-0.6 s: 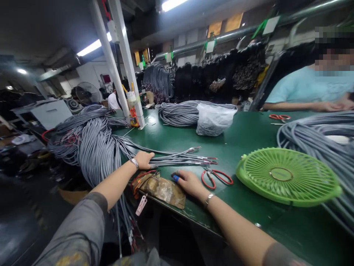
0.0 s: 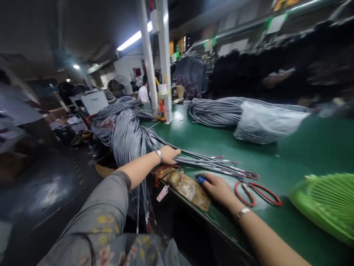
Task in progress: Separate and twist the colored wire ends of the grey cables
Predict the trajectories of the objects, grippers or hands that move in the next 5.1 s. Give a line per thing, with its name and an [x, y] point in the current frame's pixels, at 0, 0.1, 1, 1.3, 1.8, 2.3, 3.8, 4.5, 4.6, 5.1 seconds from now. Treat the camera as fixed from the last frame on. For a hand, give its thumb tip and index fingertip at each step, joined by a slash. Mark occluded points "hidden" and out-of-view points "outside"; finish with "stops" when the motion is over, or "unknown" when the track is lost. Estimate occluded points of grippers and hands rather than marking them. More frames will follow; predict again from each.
bunch of grey cables with colored wire ends: [202, 162] [204, 160] [197, 182] [122, 202] [152, 208] [127, 201] [146, 219] [139, 204] [139, 203] [143, 207]
left hand: [175, 162]/[177, 155] [177, 158]/[180, 152] [193, 182]/[198, 176] [147, 192]/[153, 195] [171, 214]/[170, 211] [147, 207]/[148, 206] [152, 222]/[154, 218] [155, 203]/[153, 211] [154, 202]/[152, 210] [158, 213]/[153, 220]

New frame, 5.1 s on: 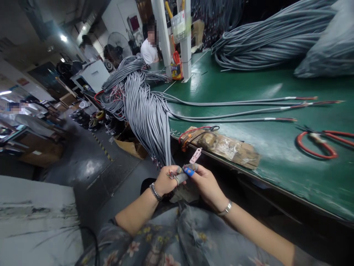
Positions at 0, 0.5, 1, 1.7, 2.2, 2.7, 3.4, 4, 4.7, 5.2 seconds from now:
bunch of grey cables with colored wire ends: [173, 171] [170, 168] [169, 166] [168, 166] [172, 160] [174, 162] [174, 167] [175, 167] [173, 169] [171, 168]
left hand: [188, 175]/[184, 180] [189, 169]/[185, 179] [185, 167]/[183, 176] [185, 174]/[179, 178] [185, 169]/[183, 171] [188, 170]/[185, 171] [195, 168]/[188, 178] [195, 170]/[187, 179] [192, 170]/[185, 181] [188, 168]/[184, 179]
right hand: [184, 168]/[185, 171] [184, 166]/[186, 170] [186, 167]/[189, 172] [203, 163]/[192, 170] [203, 152]/[193, 159] [202, 149]/[191, 154] [204, 150]/[192, 159] [206, 147]/[191, 154] [190, 168]/[189, 169] [194, 167]/[191, 169]

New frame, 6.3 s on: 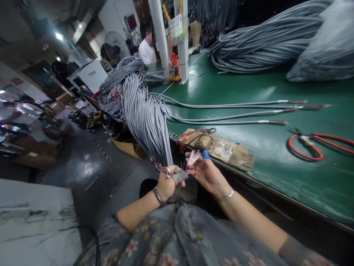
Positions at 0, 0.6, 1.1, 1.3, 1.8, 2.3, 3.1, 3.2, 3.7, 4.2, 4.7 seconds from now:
bunch of grey cables with colored wire ends: [170, 171] [171, 170] [170, 173] [175, 176] [173, 173] [170, 172] [171, 173] [172, 173] [170, 172] [168, 171] [172, 166]
left hand: [186, 171]/[184, 180] [188, 168]/[184, 178] [188, 172]/[183, 181] [190, 179]/[185, 185] [191, 174]/[188, 182] [189, 173]/[185, 182] [189, 175]/[184, 182] [189, 176]/[184, 183] [188, 172]/[184, 180] [186, 171]/[183, 179] [193, 170]/[189, 177]
right hand: [201, 151]/[189, 156] [199, 153]/[189, 155] [194, 164]/[186, 168] [187, 175]/[187, 176] [190, 172]/[190, 173] [186, 170]/[187, 173] [190, 170]/[187, 173] [186, 173]/[187, 174] [187, 171]/[189, 175] [196, 165]/[195, 170] [199, 152]/[187, 160]

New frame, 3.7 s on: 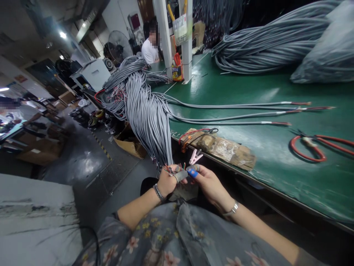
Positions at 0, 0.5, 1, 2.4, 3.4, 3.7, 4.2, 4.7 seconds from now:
right hand: [188, 170]/[190, 174] [198, 164]/[196, 169] [201, 151]/[189, 159] [201, 150]/[190, 155] [204, 153]/[191, 161] [192, 167]/[187, 169] [188, 170]/[188, 171] [198, 163]/[191, 168]

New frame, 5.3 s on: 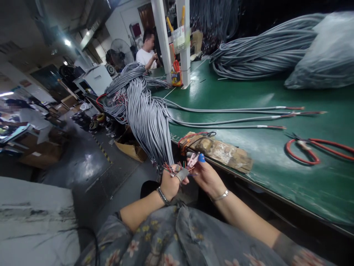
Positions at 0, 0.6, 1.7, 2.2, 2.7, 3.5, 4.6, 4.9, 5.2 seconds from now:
bunch of grey cables with colored wire ends: [172, 171] [171, 171] [175, 178] [171, 173] [167, 171] [168, 167] [255, 103] [252, 114] [249, 123]
left hand: [189, 168]/[186, 176] [185, 168]/[183, 173] [191, 178]/[187, 184] [188, 176]/[184, 180] [181, 173]/[178, 176] [189, 169]/[184, 171] [286, 102]/[272, 99] [326, 189]/[335, 161] outside
right hand: [198, 154]/[187, 159] [198, 153]/[191, 158] [188, 174]/[189, 175] [199, 180]/[195, 183] [263, 113]/[258, 118] [311, 107]/[296, 110] [218, 126]/[223, 128] unknown

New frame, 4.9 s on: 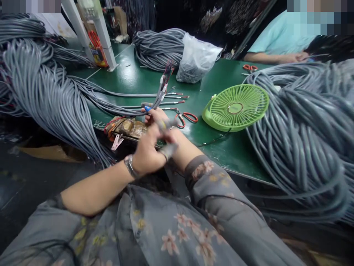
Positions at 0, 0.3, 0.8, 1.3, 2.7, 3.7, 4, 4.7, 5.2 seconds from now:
bunch of grey cables with colored wire ends: [153, 99] [154, 107] [155, 107] [156, 108] [156, 108] [155, 108] [157, 108] [155, 109] [143, 111]
left hand: [175, 140]/[177, 124] [186, 180]/[198, 166] [189, 184]/[199, 173] [191, 184]/[199, 172] [177, 166]/[173, 159] [177, 180]/[181, 175] [200, 247]/[227, 244] [195, 243]/[224, 233] [123, 170]/[133, 165]

